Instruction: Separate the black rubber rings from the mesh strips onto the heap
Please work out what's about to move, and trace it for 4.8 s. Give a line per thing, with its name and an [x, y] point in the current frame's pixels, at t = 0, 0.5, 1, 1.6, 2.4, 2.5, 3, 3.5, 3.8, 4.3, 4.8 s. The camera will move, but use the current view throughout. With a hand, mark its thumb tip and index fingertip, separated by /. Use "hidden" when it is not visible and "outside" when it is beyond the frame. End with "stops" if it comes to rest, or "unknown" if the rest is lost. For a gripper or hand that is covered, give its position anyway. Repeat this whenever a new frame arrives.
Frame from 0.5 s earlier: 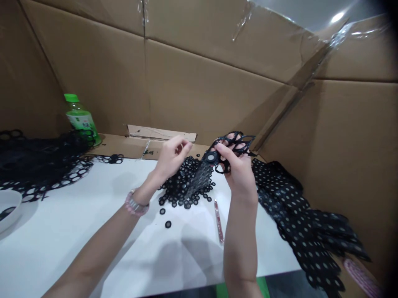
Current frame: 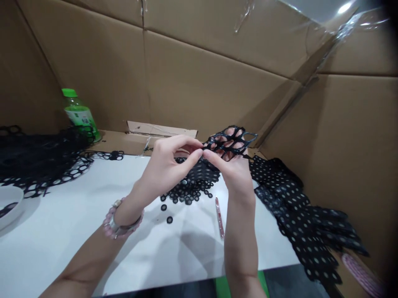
black rubber mesh strip: [218, 151] [208, 154] [222, 178] [213, 184] [194, 176] [196, 177] [213, 169] [200, 164] [203, 166] [228, 168] [208, 163]
small black rubber ring: [204, 151] [187, 137] hidden hidden hidden hidden hidden hidden hidden hidden hidden
small black rubber ring: hidden hidden hidden hidden [200, 147] [200, 145] [169, 127] hidden hidden hidden hidden
small black rubber ring: hidden hidden hidden hidden hidden hidden hidden [201, 150] [196, 151] [175, 137] hidden
left hand: [203, 152]/[206, 149] [182, 128]/[184, 129] [185, 161]/[188, 165] [200, 145]/[204, 152] [195, 144]/[194, 149] [199, 147]/[195, 144] [171, 125]/[174, 131] [189, 157]/[185, 161] [205, 155]/[189, 165] [179, 130]/[179, 143] [188, 137]/[187, 149]
right hand: [207, 151]/[225, 137] [213, 149]/[222, 136] [225, 145]/[237, 149] [216, 152]/[228, 146] [207, 151]/[209, 148] [206, 149]/[207, 150] [222, 144]/[227, 142] [206, 142]/[206, 141] [201, 145]/[206, 139] [247, 135]/[252, 132] [216, 147]/[223, 139]

